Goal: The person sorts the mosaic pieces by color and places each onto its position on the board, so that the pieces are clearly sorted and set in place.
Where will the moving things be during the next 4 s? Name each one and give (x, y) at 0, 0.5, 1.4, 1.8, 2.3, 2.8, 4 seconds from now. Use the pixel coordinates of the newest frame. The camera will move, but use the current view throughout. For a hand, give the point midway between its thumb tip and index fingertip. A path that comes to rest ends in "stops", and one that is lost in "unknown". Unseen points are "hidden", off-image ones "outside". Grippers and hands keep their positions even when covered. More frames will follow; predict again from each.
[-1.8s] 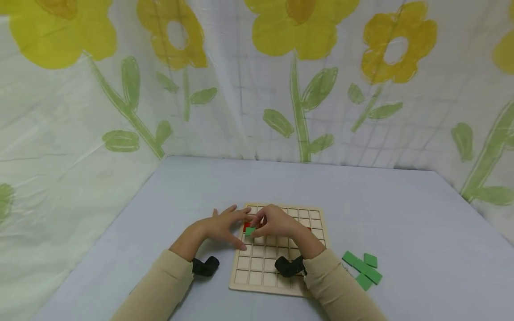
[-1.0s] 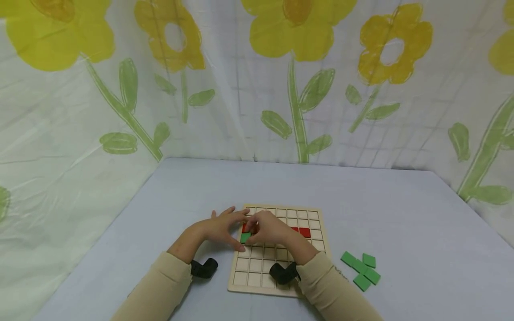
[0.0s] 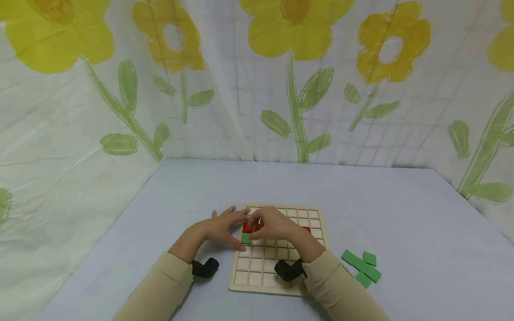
right hand: (245, 235) (262, 225) (316, 237) (335, 241) (357, 252) (367, 252) (368, 259)

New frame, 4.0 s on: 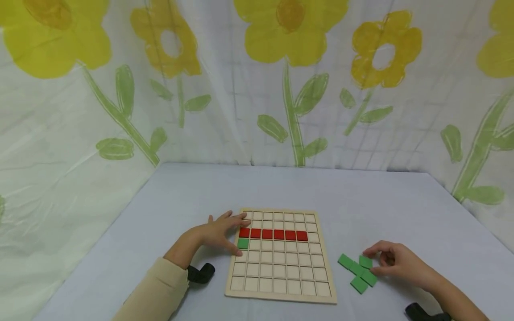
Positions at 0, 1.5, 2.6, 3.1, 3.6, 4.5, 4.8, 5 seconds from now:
green square tile: (365, 261) (364, 253) (338, 241) (322, 232) (306, 231) (270, 224) (261, 222) (257, 219)
right hand: (364, 262) (365, 255) (338, 243) (322, 235) (306, 233) (270, 225) (260, 224) (255, 221)

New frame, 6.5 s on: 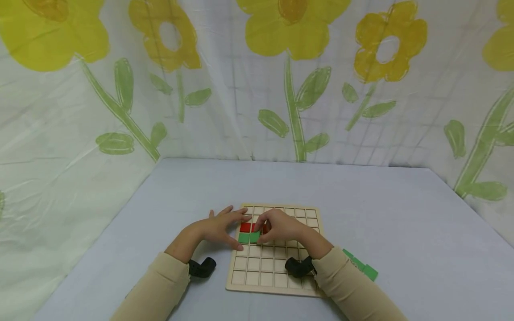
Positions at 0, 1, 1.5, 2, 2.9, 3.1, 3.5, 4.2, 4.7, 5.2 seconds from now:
right hand: (252, 239) (263, 230) (277, 231) (297, 232) (336, 244) (344, 248) (360, 255) (365, 262) (366, 267) (366, 271)

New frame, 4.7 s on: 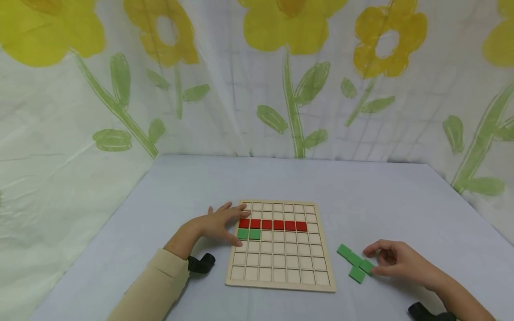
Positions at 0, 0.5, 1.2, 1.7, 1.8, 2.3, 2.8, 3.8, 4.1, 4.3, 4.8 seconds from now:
green square tile: (366, 267) (368, 267) (367, 262) (366, 252) (362, 250) (335, 240) (307, 235) (268, 225) (267, 226) (266, 228) (266, 234)
right hand: (364, 262) (364, 267) (368, 264) (365, 254) (361, 252) (334, 242) (306, 237) (268, 227) (265, 227) (264, 230) (264, 236)

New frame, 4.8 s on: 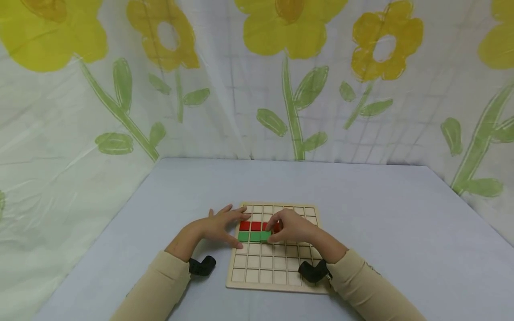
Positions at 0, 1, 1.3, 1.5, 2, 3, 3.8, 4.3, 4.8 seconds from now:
right hand: (264, 238) (266, 236) (273, 229) (282, 228) (309, 232) (346, 254) (356, 271) (356, 277) (356, 279)

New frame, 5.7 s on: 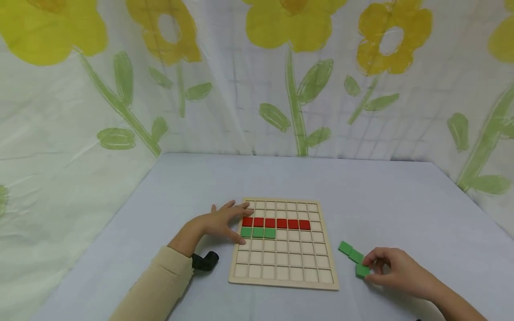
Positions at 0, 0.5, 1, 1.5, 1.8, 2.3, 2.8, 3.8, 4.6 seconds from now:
green square tile: (362, 271) (356, 262) (338, 249) (319, 237) (305, 234) (293, 230) (281, 227) (282, 233) (281, 234)
right hand: (360, 274) (354, 265) (336, 251) (318, 239) (304, 236) (292, 233) (281, 230) (280, 236) (279, 236)

